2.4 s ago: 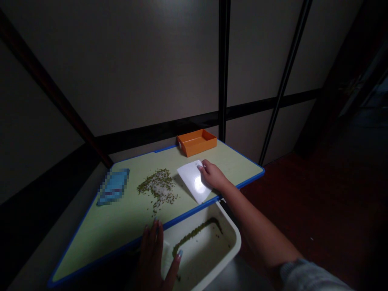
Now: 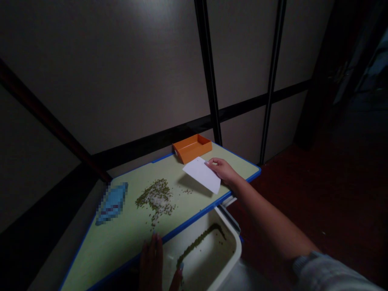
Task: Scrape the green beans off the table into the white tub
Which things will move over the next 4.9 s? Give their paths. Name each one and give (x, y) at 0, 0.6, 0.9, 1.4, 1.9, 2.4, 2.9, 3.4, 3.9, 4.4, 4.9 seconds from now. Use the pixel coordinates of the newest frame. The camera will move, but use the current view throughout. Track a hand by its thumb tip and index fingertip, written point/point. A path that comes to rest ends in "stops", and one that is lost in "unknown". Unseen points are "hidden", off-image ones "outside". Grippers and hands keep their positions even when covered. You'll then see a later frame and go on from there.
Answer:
white plastic scraper: (202, 174) (203, 170) (205, 181) (203, 188) (200, 195) (201, 199) (202, 166) (209, 179) (197, 185) (200, 194) (195, 210)
right hand: (204, 164)/(208, 166) (208, 161)/(212, 162) (205, 167)/(207, 167) (202, 175)/(206, 176) (202, 188)/(197, 183) (204, 192)/(197, 187) (212, 162)/(219, 166) (219, 176)/(223, 180) (204, 184)/(208, 186) (211, 197)/(208, 198) (210, 215)/(204, 216)

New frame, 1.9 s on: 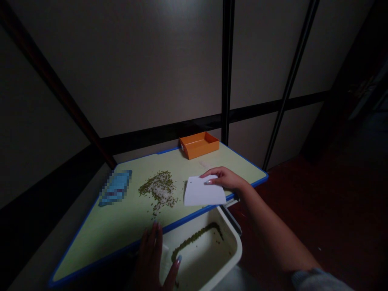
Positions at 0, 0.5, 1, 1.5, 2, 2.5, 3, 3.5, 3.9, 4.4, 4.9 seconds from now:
white plastic scraper: (204, 192) (204, 196) (209, 163) (214, 177) (202, 181) (205, 191) (199, 205) (200, 203) (200, 203) (199, 203) (197, 197)
right hand: (207, 185)/(201, 180) (208, 189)/(202, 184) (220, 160)/(226, 165) (225, 175)/(228, 180) (210, 181)/(213, 184) (216, 195)/(212, 195) (214, 213)/(207, 213) (216, 211)/(208, 210) (215, 211)/(208, 210) (214, 211)/(207, 211) (212, 205)/(204, 206)

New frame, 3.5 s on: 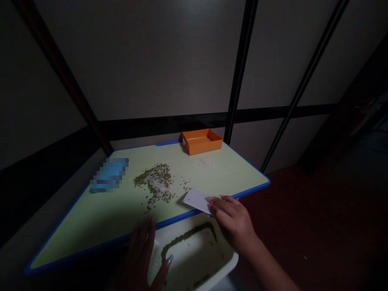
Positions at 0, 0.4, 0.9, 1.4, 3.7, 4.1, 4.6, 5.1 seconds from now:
white plastic scraper: (199, 201) (199, 201) (198, 202) (196, 195) (213, 158) (217, 163) (205, 174) (209, 176)
right hand: (216, 212)/(207, 211) (214, 212)/(207, 210) (213, 212)/(205, 211) (210, 205)/(202, 205) (219, 163)/(213, 160) (231, 159)/(224, 163) (214, 168)/(211, 161) (215, 170)/(214, 164)

